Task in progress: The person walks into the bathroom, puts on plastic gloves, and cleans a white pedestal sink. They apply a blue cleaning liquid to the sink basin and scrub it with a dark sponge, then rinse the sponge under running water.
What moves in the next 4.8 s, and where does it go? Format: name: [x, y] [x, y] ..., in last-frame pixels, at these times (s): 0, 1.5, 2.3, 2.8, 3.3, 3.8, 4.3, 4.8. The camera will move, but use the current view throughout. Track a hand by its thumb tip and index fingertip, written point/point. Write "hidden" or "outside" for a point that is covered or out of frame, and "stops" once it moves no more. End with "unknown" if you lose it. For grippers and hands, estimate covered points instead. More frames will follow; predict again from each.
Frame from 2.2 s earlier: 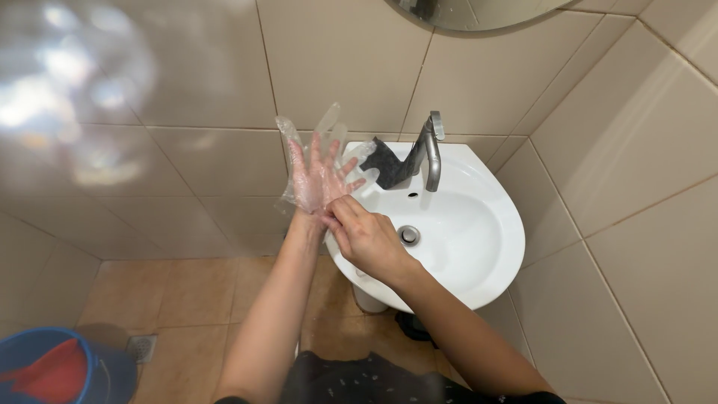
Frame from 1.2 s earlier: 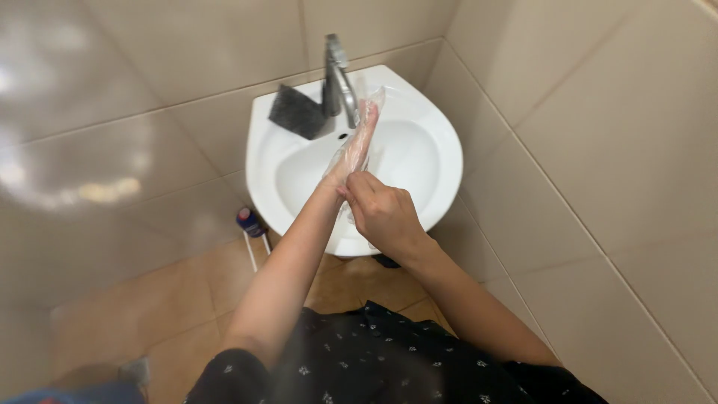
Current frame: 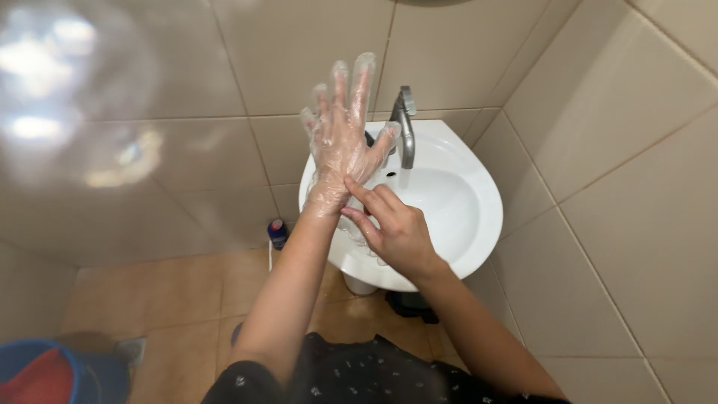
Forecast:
left hand: [383, 133]/[354, 74] [360, 167]/[377, 145] [403, 218]/[391, 197] [401, 227]/[402, 219] [379, 220]/[373, 212] [388, 218]/[383, 200] [410, 241]/[418, 230] [404, 235]/[403, 231]
right hand: [354, 214]/[360, 184] [374, 209]/[381, 205] [413, 197]/[392, 181] [407, 210]/[403, 189] [401, 229]/[377, 201] [414, 227]/[391, 198] [434, 200]/[405, 206] [419, 197]/[414, 187]

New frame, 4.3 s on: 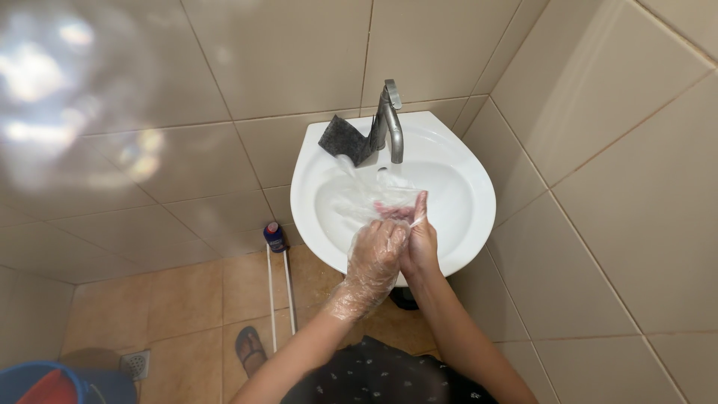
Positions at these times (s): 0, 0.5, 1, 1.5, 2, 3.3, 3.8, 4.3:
left hand: [399, 242]/[407, 231] [393, 235]/[392, 231] [390, 211]/[386, 207] [411, 218]/[417, 221] [420, 205]/[414, 193] [410, 229]/[406, 219] [416, 223]/[411, 222] [436, 206]/[433, 211]
right hand: [422, 197]/[394, 204] [406, 194]/[401, 185] [410, 198]/[411, 194] [428, 185]/[417, 175] [423, 188]/[414, 172] [479, 182]/[429, 160] [475, 167]/[435, 162] [499, 149]/[439, 133]

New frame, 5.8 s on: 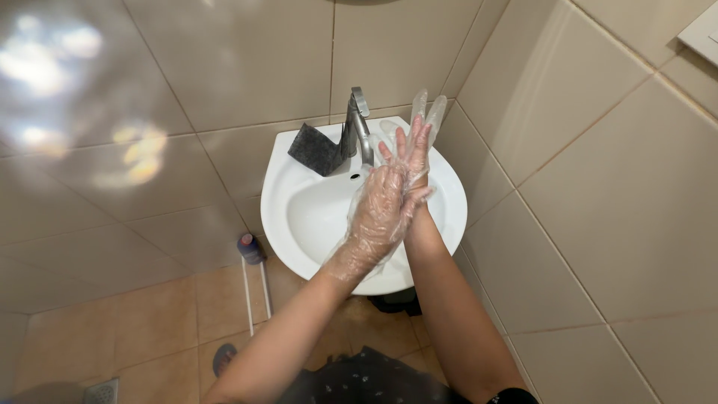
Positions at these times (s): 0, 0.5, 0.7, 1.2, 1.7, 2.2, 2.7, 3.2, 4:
left hand: [423, 197]/[404, 177] [429, 201]/[433, 177] [449, 240]/[439, 211] [391, 222]/[393, 231] [411, 232]/[401, 207] [412, 233]/[393, 211] [379, 236]/[363, 235] [357, 299]/[339, 303] [256, 266]/[235, 245]
right hand: [430, 144]/[420, 123] [444, 145]/[419, 145] [495, 152]/[449, 131] [496, 157]/[444, 104] [440, 146]/[425, 128] [411, 157]/[419, 135] [387, 157]/[403, 134] [383, 165]/[370, 154] [293, 284]/[292, 285]

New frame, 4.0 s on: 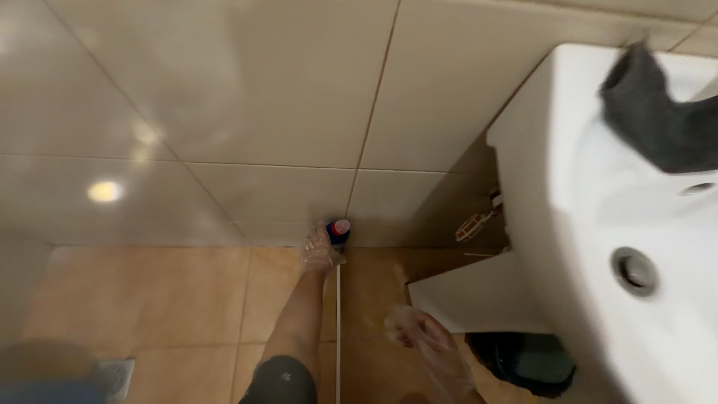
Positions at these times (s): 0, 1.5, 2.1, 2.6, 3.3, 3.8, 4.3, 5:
blue cleaner bottle with red nozzle: [338, 236] outside hidden outside outside outside outside outside
dark gray scouring pad: [656, 118] [656, 118] [656, 118] [656, 118] [656, 118] [656, 118] [656, 118] outside
clear plastic bottle cap: [341, 227] hidden hidden hidden outside [715, 172] [688, 162] [688, 162]

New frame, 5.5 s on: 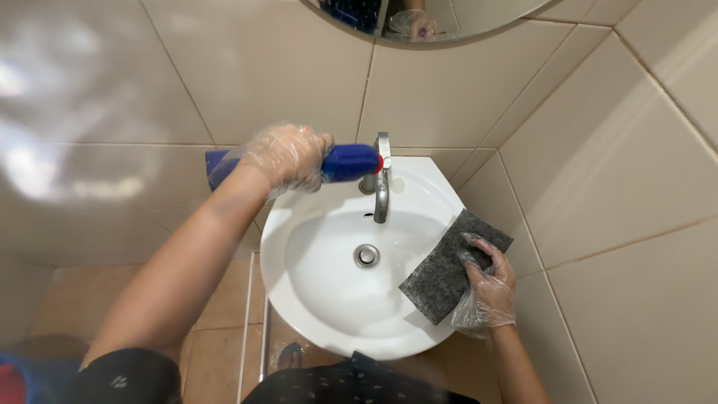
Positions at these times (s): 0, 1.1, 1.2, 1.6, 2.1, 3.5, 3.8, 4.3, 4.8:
blue cleaner bottle with red nozzle: [298, 166] [248, 198] [231, 218] [219, 260] [360, 279] [429, 267] [435, 264] [444, 255] [499, 230]
dark gray scouring pad: [454, 266] [461, 258] [465, 258] [493, 254] [537, 263] [433, 193] [426, 193] [449, 183] [539, 172]
clear plastic bottle cap: [398, 184] [398, 184] [398, 184] [398, 184] [398, 184] hidden hidden hidden [507, 149]
left hand: [304, 178]/[321, 153] [265, 200]/[270, 187] [253, 216]/[261, 204] [248, 255]/[254, 249] [371, 271]/[375, 263] [440, 244]/[427, 246] [443, 239]/[435, 244] [447, 227]/[446, 232] [488, 200]/[489, 205]
right hand: [465, 260]/[472, 242] [472, 250]/[476, 229] [475, 250]/[479, 229] [502, 247]/[507, 225] [545, 256]/[553, 233] [410, 189]/[402, 174] [403, 198]/[390, 175] [427, 178]/[424, 159] [509, 159]/[513, 138]

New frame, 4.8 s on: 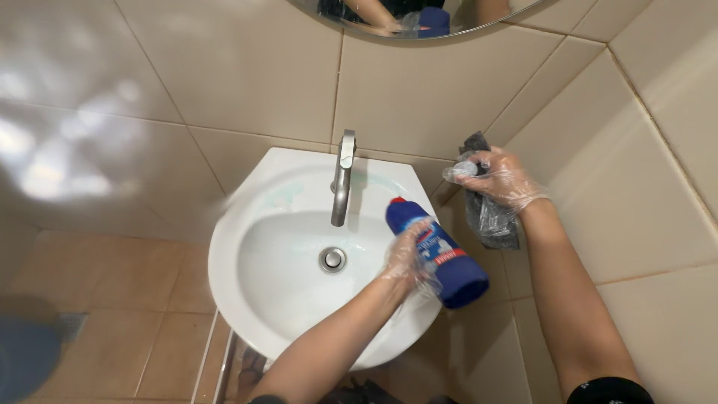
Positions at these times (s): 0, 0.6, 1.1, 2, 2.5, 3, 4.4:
blue cleaner bottle with red nozzle: [435, 252] [250, 324] [111, 312] [353, 300] [217, 335] [192, 320] [216, 310]
dark gray scouring pad: [489, 200] [467, 215] [430, 267] [499, 398] [484, 343] [406, 307] [350, 301]
clear plastic bottle cap: [464, 171] [447, 187] [418, 230] [496, 343] [467, 297] [400, 267] [313, 222]
left hand: [428, 220]/[433, 224] [275, 312]/[277, 303] [132, 338]/[162, 293] [375, 307]/[362, 291] [251, 347]/[263, 327] [211, 339]/[227, 283] [236, 336]/[239, 281]
right hand: [458, 181]/[468, 160] [440, 201]/[451, 176] [404, 248]/[417, 222] [476, 358]/[500, 337] [453, 315]/[469, 289] [391, 289]/[399, 263] [307, 209]/[313, 236]

